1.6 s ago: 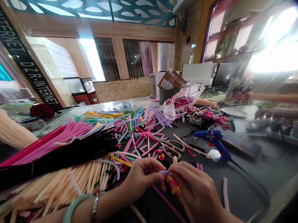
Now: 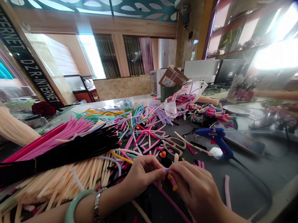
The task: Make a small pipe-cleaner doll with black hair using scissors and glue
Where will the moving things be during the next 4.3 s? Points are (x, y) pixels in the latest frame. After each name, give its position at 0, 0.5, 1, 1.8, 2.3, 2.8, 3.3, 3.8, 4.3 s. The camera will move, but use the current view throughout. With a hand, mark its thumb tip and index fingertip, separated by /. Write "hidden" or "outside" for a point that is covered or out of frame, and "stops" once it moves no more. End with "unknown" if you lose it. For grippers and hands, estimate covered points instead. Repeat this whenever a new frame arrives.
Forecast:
left hand: (168, 171)/(163, 173) (167, 170)/(163, 177) (166, 174)/(165, 180) (164, 176)/(161, 184) (163, 177)/(161, 185) (167, 178)/(165, 178) (168, 178)/(166, 181) (167, 182)/(163, 187) (165, 181)/(161, 194)
right hand: (175, 170)/(170, 173) (175, 170)/(170, 174) (173, 175)/(168, 179) (172, 175)/(167, 178) (173, 173)/(168, 178) (173, 172)/(170, 177) (173, 173)/(169, 177) stops

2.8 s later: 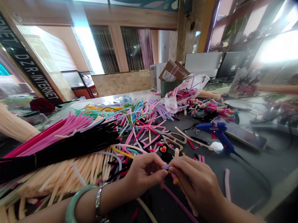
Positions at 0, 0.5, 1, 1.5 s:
left hand: (168, 172)/(166, 172) (168, 172)/(166, 175) (167, 176)/(164, 181) (166, 175)/(161, 187)

